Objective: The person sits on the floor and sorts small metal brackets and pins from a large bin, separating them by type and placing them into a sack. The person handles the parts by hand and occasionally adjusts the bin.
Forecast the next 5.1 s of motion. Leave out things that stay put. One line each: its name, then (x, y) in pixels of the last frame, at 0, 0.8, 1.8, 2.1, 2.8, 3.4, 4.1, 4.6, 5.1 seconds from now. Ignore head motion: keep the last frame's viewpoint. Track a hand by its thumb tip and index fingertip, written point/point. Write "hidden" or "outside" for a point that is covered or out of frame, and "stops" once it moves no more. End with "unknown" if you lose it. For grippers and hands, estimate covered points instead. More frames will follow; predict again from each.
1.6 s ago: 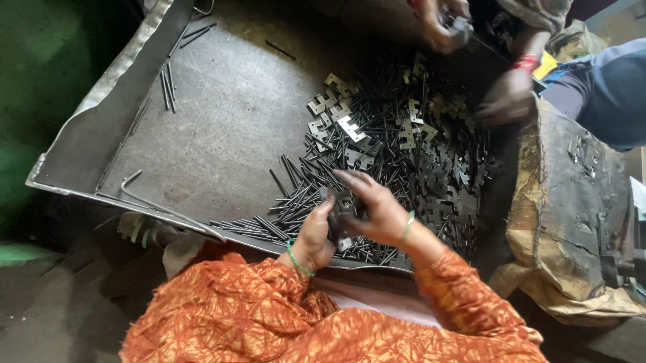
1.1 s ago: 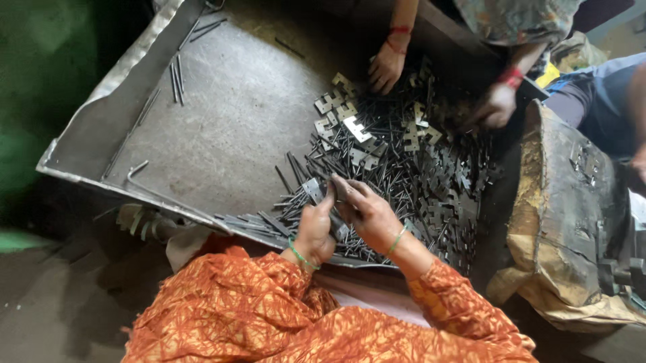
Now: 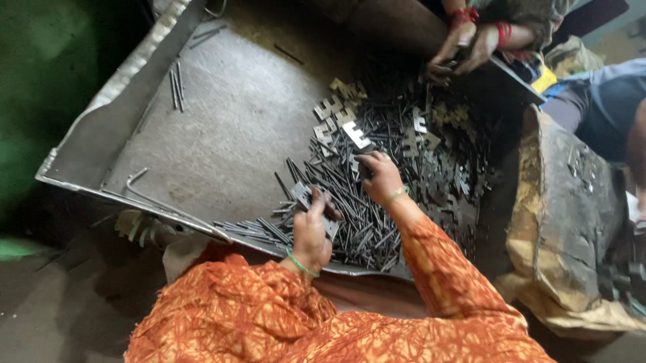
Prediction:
handful of metal hinge plates: (315, 207) (343, 216) (386, 241) (353, 221) (336, 233) (336, 222) (336, 210) (344, 215) (358, 218)
notched metal hinge plate: (361, 164) (397, 216) (455, 233) (573, 236) (551, 241) (551, 241) (551, 241) hidden hidden
notched metal hinge plate: hidden hidden hidden hidden hidden hidden hidden (438, 216) (417, 234)
left hand: (320, 191)/(335, 199) (350, 207)/(359, 195) (393, 232)/(400, 230) (362, 210)/(366, 207) (341, 225)/(342, 216) (369, 234)/(363, 226) (350, 208)/(347, 207) (353, 218)/(352, 209) (376, 226)/(369, 225)
right hand: (362, 173)/(355, 154) (390, 220)/(395, 195) (460, 242)/(456, 223) (556, 239)/(572, 225) (385, 234)/(381, 220) (416, 235)/(414, 224) (395, 258)/(390, 251) (422, 217)/(422, 205) (399, 240)/(406, 221)

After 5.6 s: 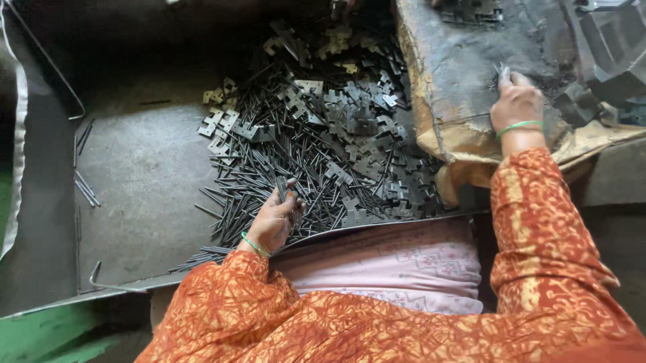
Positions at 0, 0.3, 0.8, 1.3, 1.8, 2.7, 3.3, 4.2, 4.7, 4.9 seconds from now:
handful of metal hinge plates: (287, 195) (274, 195) (268, 200) (244, 207) (237, 208) (287, 193) (257, 201) (240, 204) (238, 203) (269, 196)
notched metal hinge plate: hidden hidden (331, 173) (316, 182) (321, 184) (331, 190) (478, 78) (499, 78) stops
notched metal hinge plate: hidden hidden hidden hidden hidden hidden hidden (308, 163) (322, 161) (341, 153)
left hand: (292, 195)/(294, 184) (279, 191)/(283, 178) (276, 199)/(274, 182) (260, 207)/(256, 192) (244, 204)/(246, 193) (285, 187)/(294, 181) (272, 201)/(270, 194) (245, 195)/(250, 194) (245, 196)/(249, 187) (272, 191)/(279, 178)
right hand: (500, 91)/(501, 69) (342, 159)/(347, 151) (342, 179)/(333, 155) (344, 181)/(316, 174) (336, 190)/(317, 186) (338, 198)/(330, 179) (460, 90)/(470, 87) (300, 175)/(299, 161) (328, 171)/(326, 166) (336, 165)/(329, 153)

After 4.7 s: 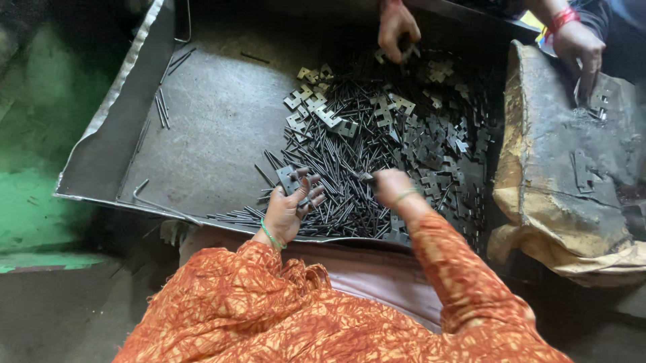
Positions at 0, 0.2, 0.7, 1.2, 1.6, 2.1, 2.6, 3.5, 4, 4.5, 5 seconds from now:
handful of metal hinge plates: (293, 184) (322, 189) (343, 203) (329, 196) (315, 194) (301, 189) (304, 195) hidden hidden hidden hidden
notched metal hinge plate: (367, 177) (394, 178) (366, 197) (548, 167) (556, 175) hidden hidden hidden hidden hidden hidden
notched metal hinge plate: hidden hidden hidden hidden hidden hidden (357, 180) (594, 180) (591, 186) stops
notched metal hinge plate: hidden hidden hidden hidden hidden hidden hidden hidden hidden (435, 197) (374, 194)
left hand: (304, 180)/(307, 173) (330, 186)/(337, 177) (345, 196)/(353, 199) (333, 196)/(342, 190) (326, 203)/(326, 185) (316, 185)/(315, 178) (319, 195)/(318, 183) (323, 222)/(316, 215) (321, 224)/(317, 218) (326, 184)/(324, 183) (374, 178)/(375, 184)
right hand: (375, 189)/(374, 183) (393, 187)/(390, 174) (381, 207)/(377, 194) (550, 181)/(564, 160) (420, 190)/(430, 186) (355, 191)/(338, 180) (349, 188)/(348, 179) (585, 193)/(588, 188) (443, 236)/(445, 225) (433, 203)/(436, 188) (378, 207)/(376, 184)

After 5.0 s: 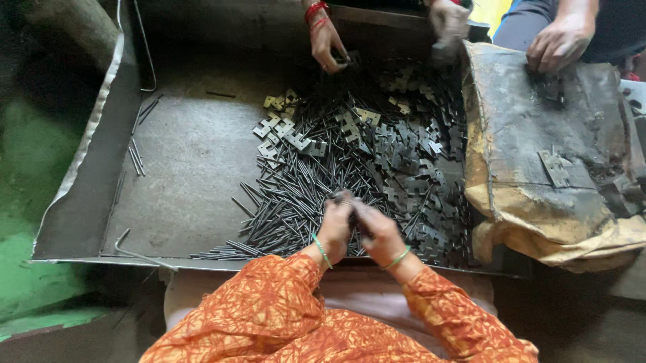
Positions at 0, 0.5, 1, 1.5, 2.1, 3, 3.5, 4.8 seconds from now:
bent metal strip tool: (136, 256) (136, 256) (136, 256) (136, 256) (136, 256) (136, 256) (136, 256) (95, 255)
notched metal hinge plate: (349, 209) (619, 163) (589, 176) (589, 176) (589, 176) hidden hidden hidden
notched metal hinge plate: hidden hidden hidden hidden (439, 224) (383, 221) (541, 160) hidden
left hand: (352, 191)/(355, 197) (322, 166)/(313, 152) (337, 161)/(322, 150) (333, 201)/(340, 194) (345, 206)/(342, 199) (363, 229)/(369, 215) (284, 226)/(276, 205) (96, 220)/(98, 226)
right hand: (358, 221)/(352, 198) (610, 171)/(618, 156) (421, 208)/(417, 194) (400, 217)/(390, 207) (442, 233)/(440, 218) (389, 231)/(385, 212) (539, 167)/(548, 145) (393, 189)/(396, 183)

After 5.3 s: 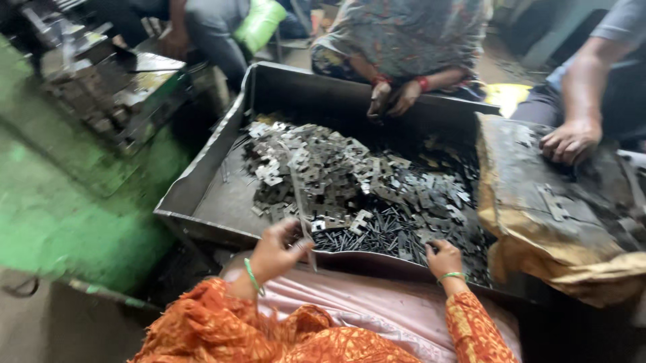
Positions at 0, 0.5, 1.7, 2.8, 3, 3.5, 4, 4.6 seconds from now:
bent metal strip tool: (300, 207) (377, 233) (460, 250) (344, 172) (329, 195) (318, 217) (312, 202) (357, 198)
left hand: (310, 242)/(310, 228) (343, 274)/(352, 261) (294, 221)/(288, 195) (279, 218)/(264, 204) (280, 217)/(263, 204) (277, 212)/(262, 203) (276, 213)/(262, 206) (278, 215)/(261, 209)
right hand: (421, 238)/(425, 235) (423, 244)/(426, 241) (422, 268)/(424, 262) (348, 206)/(366, 201) (342, 233)/(354, 224) (348, 260)/(353, 233) (333, 241)/(345, 211) (380, 233)/(391, 202)

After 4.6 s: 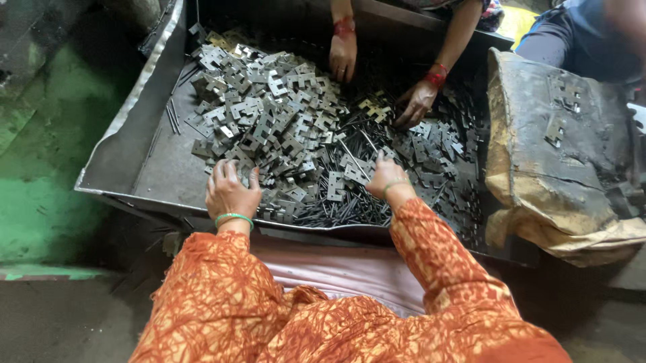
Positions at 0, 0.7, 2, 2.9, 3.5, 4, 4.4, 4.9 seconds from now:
bent metal strip tool: (360, 155) (379, 202) (416, 169) (423, 198) (414, 198) hidden hidden hidden
left hand: (256, 170)/(233, 163) (257, 172)/(237, 166) (263, 174)/(246, 171) (257, 176)/(244, 172) (255, 179)/(245, 177) stops
right hand: (372, 185)/(384, 149) (401, 228)/(404, 202) (417, 193)/(429, 193) (425, 213)/(438, 210) (427, 216)/(441, 213) (402, 184)/(405, 178) (377, 173)/(383, 174) (381, 159)/(375, 157)

